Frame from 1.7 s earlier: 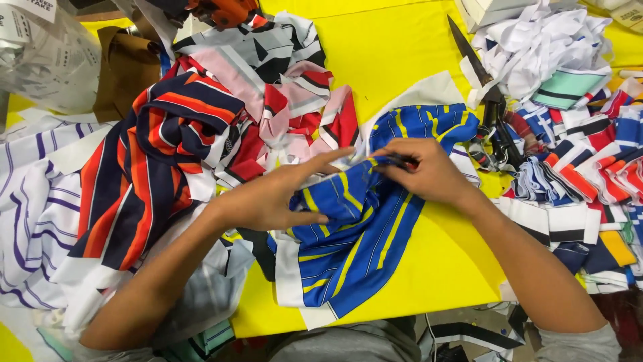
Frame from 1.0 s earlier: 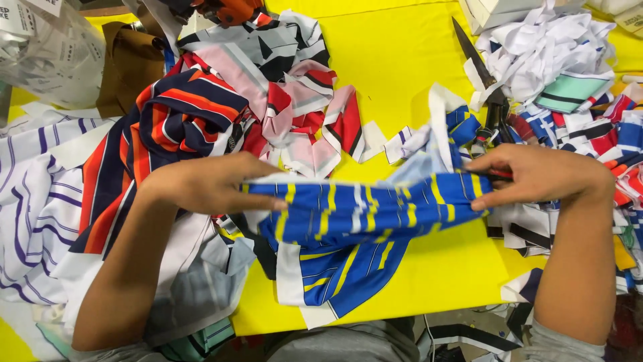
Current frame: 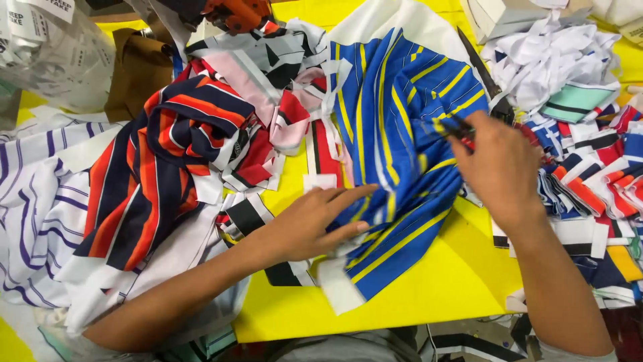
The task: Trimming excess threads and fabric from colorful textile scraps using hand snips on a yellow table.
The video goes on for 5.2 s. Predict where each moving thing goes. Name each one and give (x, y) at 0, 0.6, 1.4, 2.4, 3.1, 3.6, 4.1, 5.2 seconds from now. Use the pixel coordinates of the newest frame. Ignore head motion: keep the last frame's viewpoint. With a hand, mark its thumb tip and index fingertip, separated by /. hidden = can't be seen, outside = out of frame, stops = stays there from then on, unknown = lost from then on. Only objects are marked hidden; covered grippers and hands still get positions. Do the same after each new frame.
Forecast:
blue fabric with yellow stripes and white border: (397, 156) (424, 141) (417, 138) (420, 133) (415, 146) stops
red and green hand snips: (460, 131) (397, 177) (439, 150) (403, 163) (359, 198) (362, 192) (384, 174) (363, 207)
pink, red and white fabric scrap: (301, 116) (312, 107) (285, 103) (289, 118) stops
left hand: (365, 226)/(376, 188) (339, 149)/(324, 114) (190, 69)/(204, 61) (337, 102)/(335, 98) (327, 150)/(328, 144) (323, 160)/(322, 152) (332, 169)/(335, 148) (335, 176)/(336, 142)
right hand: (451, 145)/(465, 132) (389, 186)/(396, 167) (427, 154)/(445, 137) (389, 170)/(383, 170) (356, 182)/(351, 210) (369, 175)/(349, 207) (373, 176)/(361, 191) (366, 192)/(353, 220)

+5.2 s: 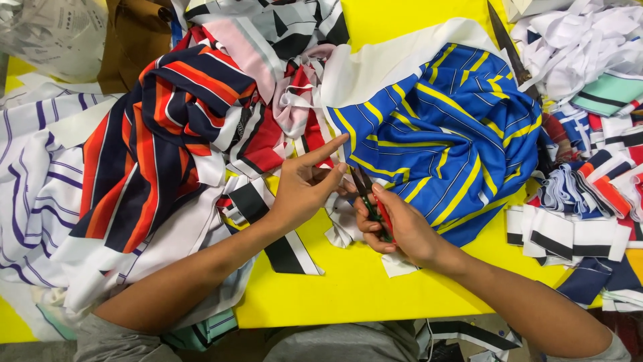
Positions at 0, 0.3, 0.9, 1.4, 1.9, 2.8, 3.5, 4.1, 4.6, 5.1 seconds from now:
red and green hand snips: (372, 201) (371, 200) (371, 197) (368, 195) (372, 190) (370, 184) stops
left hand: (343, 169)/(347, 131) (351, 174)/(355, 136) (348, 169)/(342, 135) (348, 168)/(333, 139) (349, 171)/(329, 139) (349, 173)/(330, 138) (347, 174)/(327, 139) (348, 175)/(326, 139) (349, 172)/(327, 139) (351, 171)/(335, 150)
right hand: (376, 186)/(360, 215) (375, 185)/(360, 211) (378, 182)/(362, 209) (374, 180)/(358, 209) (374, 177)/(371, 207) (372, 172)/(381, 203) stops

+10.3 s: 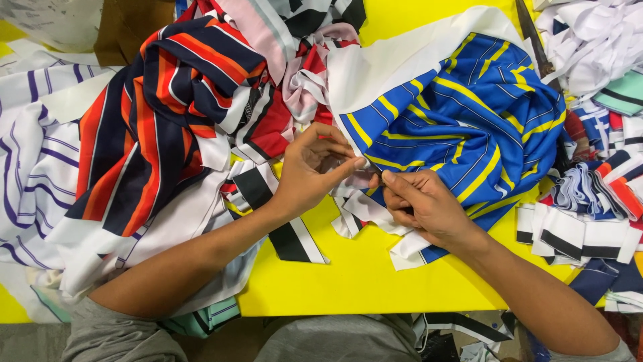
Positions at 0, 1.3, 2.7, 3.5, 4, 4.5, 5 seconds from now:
red and green hand snips: (380, 175) (381, 175) (382, 176) (388, 175) (400, 163) (414, 168) (415, 170)
left hand: (364, 164)/(347, 143) (362, 159)/(340, 147) (362, 162)/(337, 138) (354, 159)/(337, 136) (350, 162)/(354, 141) (358, 163)/(361, 140) (340, 137)/(347, 122)
right hand: (384, 168)/(395, 205) (382, 163)/(400, 205) (383, 163)/(400, 203) (389, 159)/(389, 198) (389, 173)/(375, 159) (402, 162)/(381, 144) (403, 171)/(379, 154)

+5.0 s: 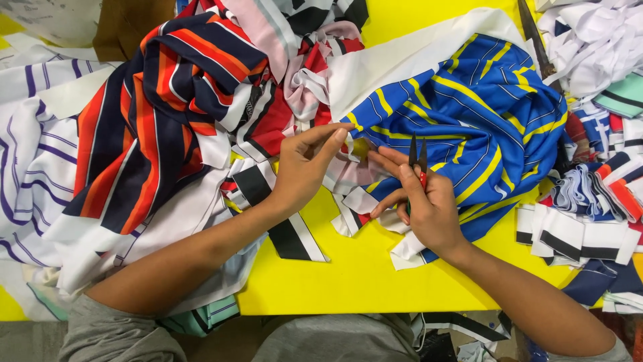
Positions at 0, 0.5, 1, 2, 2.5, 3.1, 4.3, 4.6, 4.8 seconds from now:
red and green hand snips: (418, 169) (392, 183) (411, 170) (388, 181) (387, 184) (387, 184) (381, 174) stops
left hand: (343, 135)/(350, 120) (349, 142)/(351, 114) (363, 165)/(375, 155) (357, 158)/(352, 113) (359, 157)/(354, 112) (361, 162)/(355, 115) (365, 165)/(357, 115) stops
right hand: (406, 170)/(382, 153) (397, 173)/(381, 215) (375, 180)/(382, 188) (391, 172)/(399, 215) (393, 168)/(403, 214) (396, 168)/(401, 214) (384, 181)/(369, 166) (390, 178)/(370, 184) (390, 178)/(377, 198)

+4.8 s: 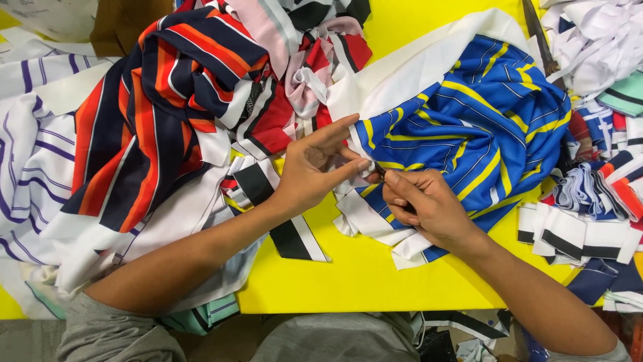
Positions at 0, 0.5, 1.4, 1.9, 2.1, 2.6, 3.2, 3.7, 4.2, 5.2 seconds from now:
left hand: (368, 166)/(360, 114) (368, 168)/(358, 114) (369, 169)/(359, 111) (368, 170)/(357, 112) (368, 171)/(358, 113) (366, 171)/(353, 110) (364, 168)/(354, 115) (359, 154)/(355, 115) (350, 145)/(353, 117) (363, 153)/(345, 130)
right hand: (392, 177)/(378, 197) (391, 175)/(382, 199) (389, 178)/(378, 196) (388, 176)/(382, 203) (386, 174)/(386, 206) (387, 173)/(391, 209) (390, 166)/(397, 205) (385, 161)/(394, 205) stops

